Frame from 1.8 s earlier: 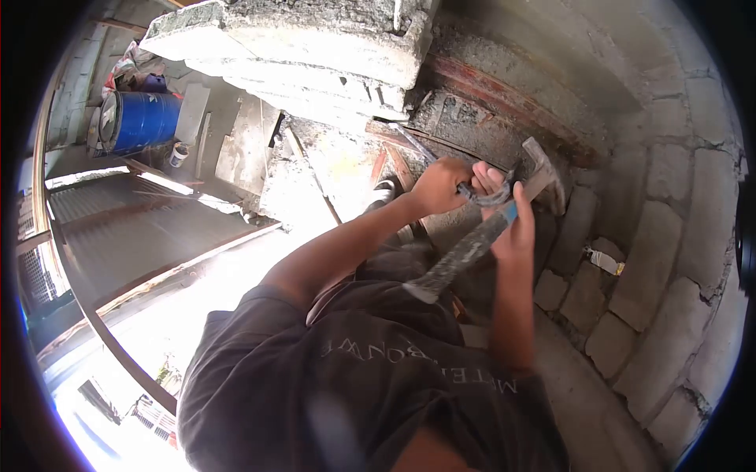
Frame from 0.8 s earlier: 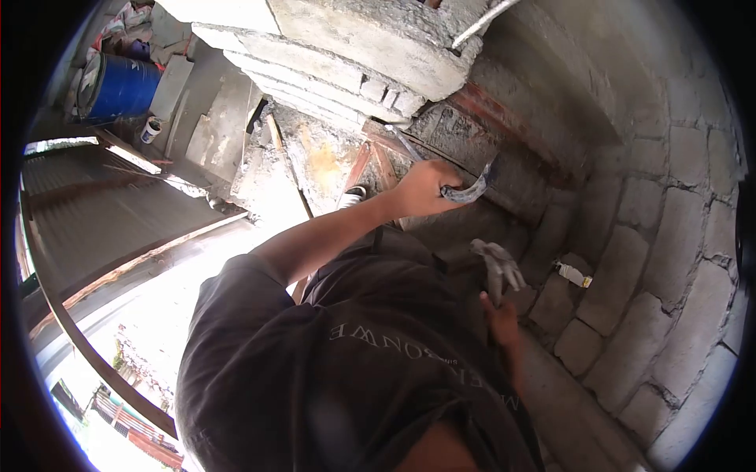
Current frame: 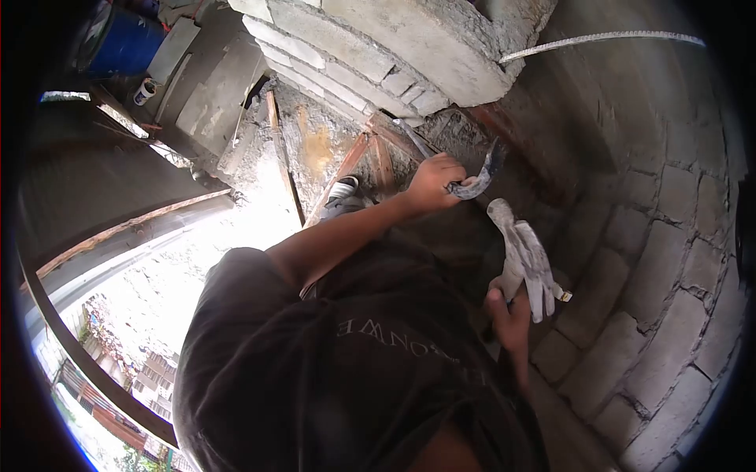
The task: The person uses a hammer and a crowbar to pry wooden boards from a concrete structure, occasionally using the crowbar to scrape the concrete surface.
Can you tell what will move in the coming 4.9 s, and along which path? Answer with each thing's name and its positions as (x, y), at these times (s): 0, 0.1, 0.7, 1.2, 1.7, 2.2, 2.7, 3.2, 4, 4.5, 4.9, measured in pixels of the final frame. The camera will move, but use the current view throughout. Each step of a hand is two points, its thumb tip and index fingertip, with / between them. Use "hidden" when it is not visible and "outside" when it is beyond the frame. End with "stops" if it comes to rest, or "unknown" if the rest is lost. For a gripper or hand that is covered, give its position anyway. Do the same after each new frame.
claw hammer with wrapped handle: (513, 274) (520, 272) (504, 251) (516, 247) (480, 257) (513, 254) (532, 274) (528, 257) (538, 263) (471, 282) (474, 276)
dark steel crowbar: (437, 168) (436, 168) (435, 165) (424, 169) (423, 171) (420, 179) (428, 179) (429, 175) (426, 178) (400, 183) (411, 169)
left hand: (470, 181)/(459, 179) (475, 181)/(459, 182) (480, 178)/(464, 177) (465, 186)/(448, 185) (455, 191)/(439, 191) (451, 199)/(438, 199) (452, 202)/(447, 196) (462, 197)/(448, 196) (454, 200)/(445, 196) (402, 223)/(403, 211) (411, 200)/(407, 198)
right hand: (486, 288)/(491, 288) (488, 286)/(488, 286) (480, 259)/(486, 261) (483, 256)/(488, 267) (461, 266)/(467, 272) (481, 266)/(487, 277) (499, 275)/(501, 282) (502, 263)/(507, 266) (500, 266)/(509, 273) (456, 292)/(457, 280) (464, 282)/(464, 275)

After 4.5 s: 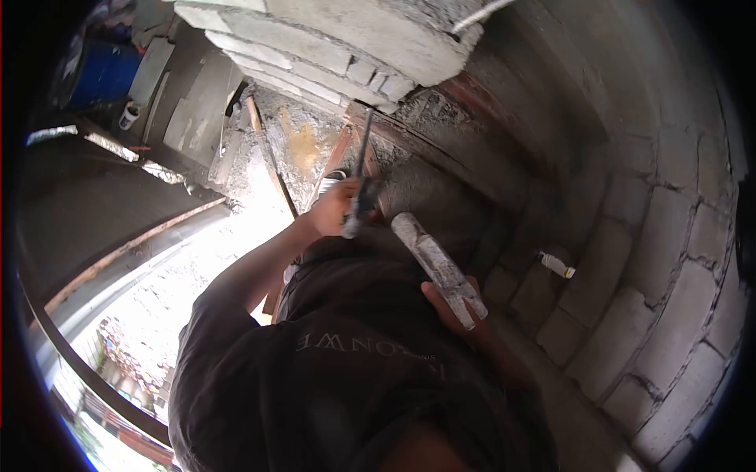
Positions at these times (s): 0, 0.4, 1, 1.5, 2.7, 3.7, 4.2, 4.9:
claw hammer with wrapped handle: (442, 274) (446, 267) (533, 294) (480, 232) (488, 255) (553, 295) (575, 271) (543, 335)
dark steel crowbar: (359, 177) (369, 161) (390, 163) (389, 158) (400, 156) (460, 207) (487, 237) (417, 196)
left hand: (366, 218)/(365, 205) (373, 192)/(368, 191) (411, 201)/(416, 187) (409, 198)/(417, 186) (410, 179)/(400, 177) (473, 253)/(483, 246) (456, 242)/(453, 224) (439, 211)/(418, 201)
right hand: (426, 286)/(427, 273) (433, 275)/(435, 267) (467, 263)/(470, 271) (456, 245)/(462, 246) (473, 252)/(473, 261) (542, 277)/(518, 259) (580, 262)/(549, 278) (560, 318)/(543, 327)

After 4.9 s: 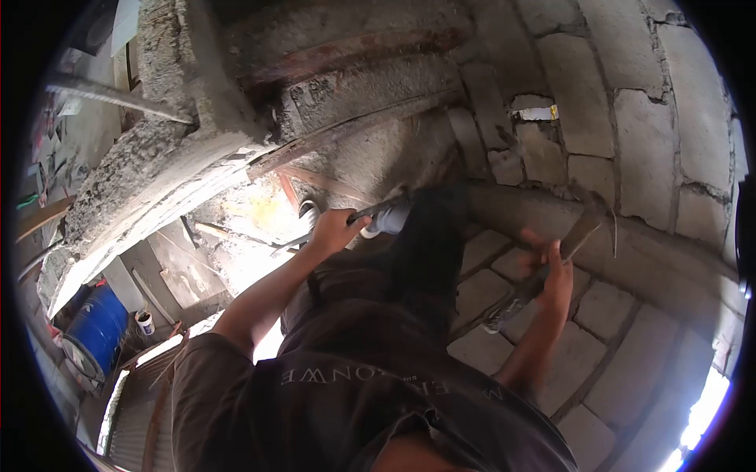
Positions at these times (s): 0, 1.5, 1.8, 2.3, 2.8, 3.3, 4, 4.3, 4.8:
claw hammer with wrapped handle: (553, 264) (438, 107) (422, 111) (419, 120) (426, 112) (420, 118) (418, 115) (412, 97) (417, 90)
dark steel crowbar: (345, 222) (399, 160) (400, 158) (406, 159) (407, 154) (409, 158) (413, 157) stops
left hand: (371, 217)/(351, 220) (395, 181)/(400, 194) (396, 181)/(401, 194) (403, 178)/(408, 190) (405, 178)/(409, 190) (408, 196)/(410, 206) (413, 199)/(416, 209) (418, 199)/(422, 212) (423, 193)/(432, 209)
right hand: (561, 234)/(549, 253) (430, 109)/(441, 119) (413, 114)/(423, 122) (411, 124)/(422, 129) (414, 118)/(423, 122) (411, 123)/(419, 126) (410, 122)/(416, 124) (405, 105)/(416, 109) (406, 93)/(419, 96)

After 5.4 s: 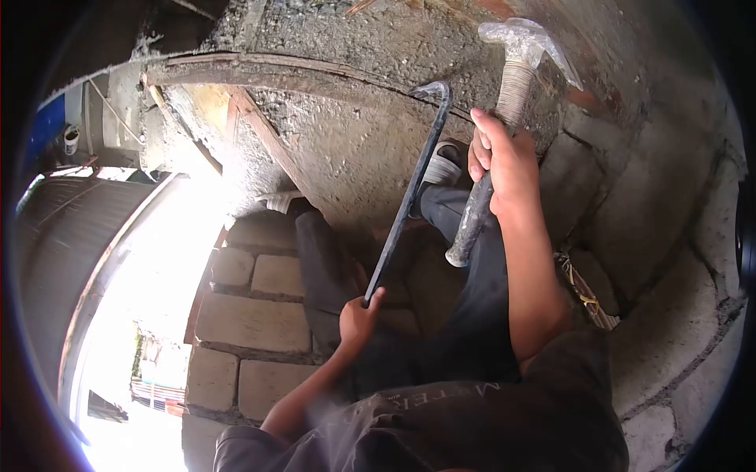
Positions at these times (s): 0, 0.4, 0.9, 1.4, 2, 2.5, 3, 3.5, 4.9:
claw hammer with wrapped handle: (502, 127) (521, 132) (512, 122) (563, 142) (481, 152) (455, 141) (442, 141) (444, 143) (448, 174)
dark steel crowbar: (410, 195) (406, 200) (391, 166) (473, 162) (438, 188) (417, 180) (409, 179) (403, 177) (411, 179)
left hand: (381, 287)/(372, 309) (378, 308)/(362, 332) (347, 313)/(339, 333) (411, 237)/(395, 244) (405, 242)/(398, 243) (385, 230)/(378, 235) (383, 229)/(378, 238) (372, 223)/(364, 228) (374, 220)/(365, 226)
right hand: (476, 107)/(493, 143) (497, 112)/(511, 145) (504, 92)/(484, 130) (557, 114)/(528, 96) (470, 129)/(464, 149) (443, 121)/(440, 143) (425, 122)/(417, 135) (428, 127)/(420, 134) (426, 172)/(432, 183)

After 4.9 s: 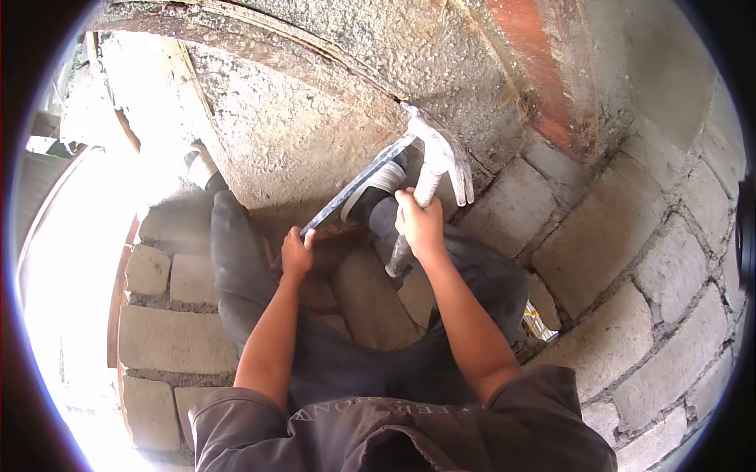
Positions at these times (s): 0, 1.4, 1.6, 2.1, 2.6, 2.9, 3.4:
claw hammer with wrapped handle: (423, 196) (426, 156) (407, 165) (403, 158) (419, 157) (424, 158) (403, 159)
dark steel crowbar: (358, 184) (363, 203) (352, 189) (357, 179) (365, 205) (370, 208) (350, 178)
left hand: (313, 227)/(301, 232) (322, 278)/(305, 277) (314, 240)/(301, 243) (321, 231)/(308, 232) (325, 301)/(310, 300) (332, 314)/(314, 311) (318, 247)/(303, 253)
right hand: (397, 189)/(404, 203) (414, 128)/(396, 145) (401, 138)/(384, 150) (391, 138)/(380, 147) (416, 122)/(395, 144) (422, 119)/(401, 145) (398, 134)/(381, 145)

